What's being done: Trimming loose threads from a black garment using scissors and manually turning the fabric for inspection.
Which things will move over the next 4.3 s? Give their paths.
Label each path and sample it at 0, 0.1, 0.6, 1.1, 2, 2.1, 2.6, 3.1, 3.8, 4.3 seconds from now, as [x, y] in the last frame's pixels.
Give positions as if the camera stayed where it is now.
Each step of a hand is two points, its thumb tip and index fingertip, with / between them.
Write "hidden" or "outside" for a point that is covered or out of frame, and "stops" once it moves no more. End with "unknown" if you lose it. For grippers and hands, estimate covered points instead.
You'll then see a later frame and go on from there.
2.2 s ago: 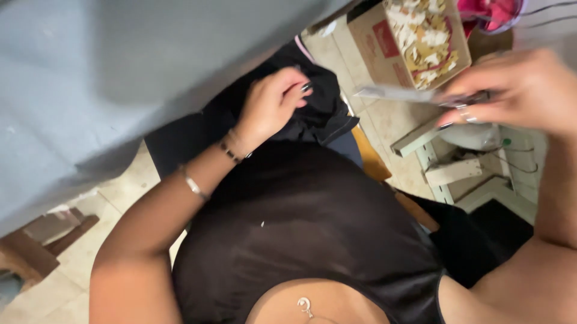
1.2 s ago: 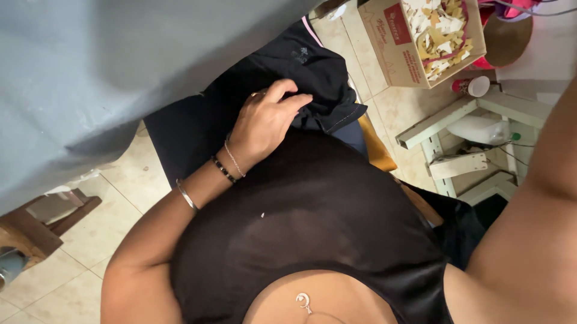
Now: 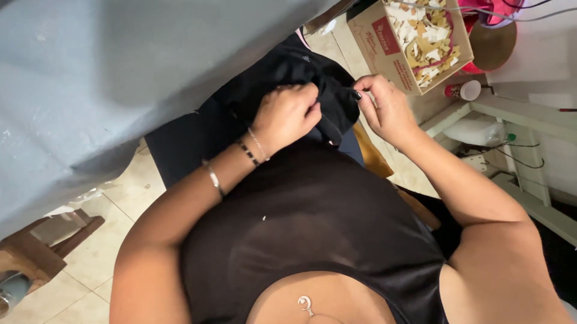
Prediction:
black garment: [298, 79] [302, 76] [293, 90] [291, 83] [303, 86] [303, 84] [302, 85] [301, 86] [301, 85] [288, 91]
left hand: [320, 108]/[307, 106] [312, 109]/[298, 111] [300, 128]/[292, 125] [311, 120]/[313, 108] [301, 89]/[303, 89] [300, 90]/[302, 90] [308, 95]/[311, 84] [296, 96]/[298, 97] [299, 95]/[295, 95] [318, 138]/[332, 131]
right hand: [359, 93]/[358, 87] [360, 96]/[359, 91] [335, 120]/[335, 111] [320, 115]/[324, 111] [319, 105]/[312, 99] [314, 112]/[309, 103] [310, 107]/[307, 105] [316, 120]/[320, 109] [331, 113]/[333, 110] [341, 85]/[340, 77]

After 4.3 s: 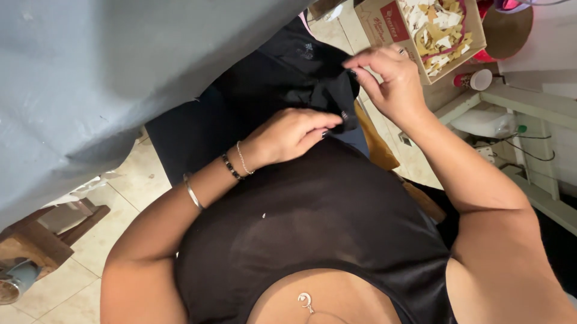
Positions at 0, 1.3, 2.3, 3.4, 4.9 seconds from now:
black garment: [293, 79] [312, 72] [314, 70] [307, 75] [294, 70]
left hand: [324, 129]/[338, 122] [299, 76]/[302, 77] [307, 79]/[310, 77] [291, 85]/[293, 76] [317, 104]/[308, 103]
right hand: [348, 73]/[347, 64] [383, 73]/[373, 64] [358, 96]/[360, 76] [344, 120]/[339, 117] [367, 73]/[356, 69]

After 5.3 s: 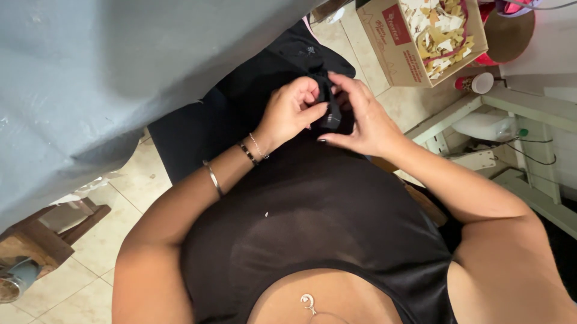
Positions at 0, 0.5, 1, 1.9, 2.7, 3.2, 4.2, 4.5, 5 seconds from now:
black garment: [290, 68] [297, 71] [297, 71] [297, 73] [302, 66] [310, 72] stops
left hand: [326, 106]/[317, 101] [325, 107]/[320, 96] [310, 100]/[304, 91] [307, 106]/[303, 102] [316, 106]/[323, 86] [312, 86]/[314, 84] [315, 89]/[314, 86] stops
right hand: [321, 138]/[333, 74] [370, 79]/[357, 70] [370, 77]/[360, 76] [367, 96]/[358, 89] [348, 121]/[338, 121] [347, 118]/[342, 118] [327, 89]/[329, 87] stops

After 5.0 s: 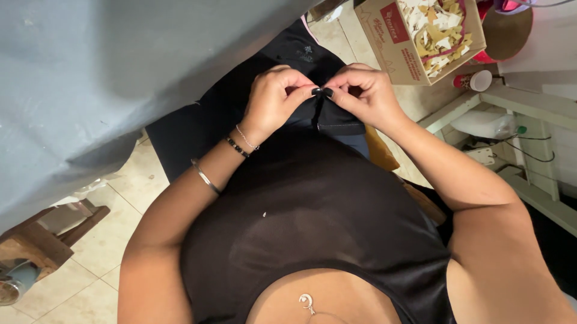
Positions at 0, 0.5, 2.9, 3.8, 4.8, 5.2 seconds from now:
black garment: [305, 72] [302, 75] [302, 68] [312, 78] [315, 75] [317, 76]
left hand: [315, 88]/[314, 86] [306, 93]/[309, 88] [312, 86]/[321, 81] [311, 78]/[317, 80] [311, 78]/[317, 78] [308, 69]/[314, 69]
right hand: [324, 92]/[326, 90] [334, 88]/[337, 87] outside [403, 113]/[416, 86] [390, 109]/[401, 90] [393, 110]/[400, 96]

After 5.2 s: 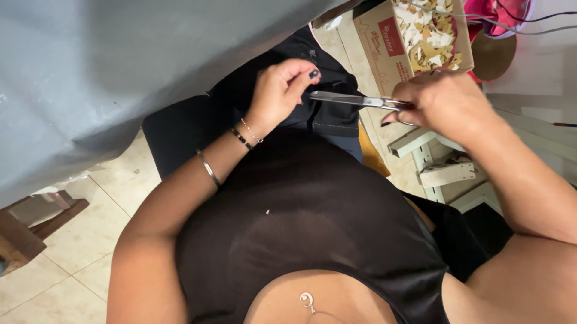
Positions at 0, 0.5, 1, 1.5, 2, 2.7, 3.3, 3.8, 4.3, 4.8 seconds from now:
black garment: [320, 79] [310, 77] [303, 79] [314, 80] [312, 72] [315, 74] [313, 71] [307, 68] [314, 73] [315, 72]
left hand: [311, 72]/[318, 72] [303, 88]/[304, 81] [317, 115]/[320, 96] [314, 97]/[318, 69] [317, 89]/[318, 85] [317, 101]/[324, 91] [318, 90]/[325, 86] [315, 87]/[316, 85] [306, 83]/[312, 79] [319, 90]/[310, 56]

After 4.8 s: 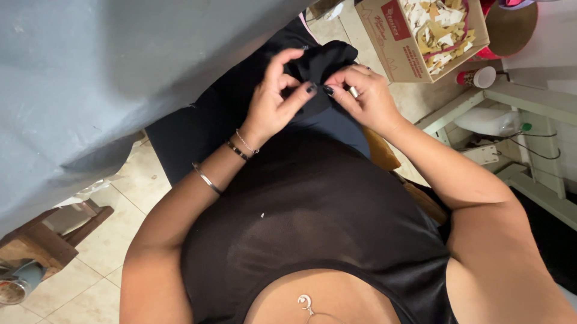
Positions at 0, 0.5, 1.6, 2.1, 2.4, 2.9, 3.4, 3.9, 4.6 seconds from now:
left hand: [311, 87]/[298, 52] [308, 88]/[313, 79] [303, 90]/[310, 84] [319, 92]/[320, 87] [316, 85]/[318, 79] [306, 83]/[310, 84] [306, 71]/[312, 66] [325, 60]/[331, 62] [320, 51]/[329, 56]
right hand: [326, 87]/[329, 86] [333, 81]/[334, 80] [339, 81]/[342, 84] [353, 60]/[347, 64] [329, 83]/[329, 77] [332, 84]/[329, 80] [354, 68]/[350, 63] [362, 51]/[358, 49] [330, 79]/[330, 75]

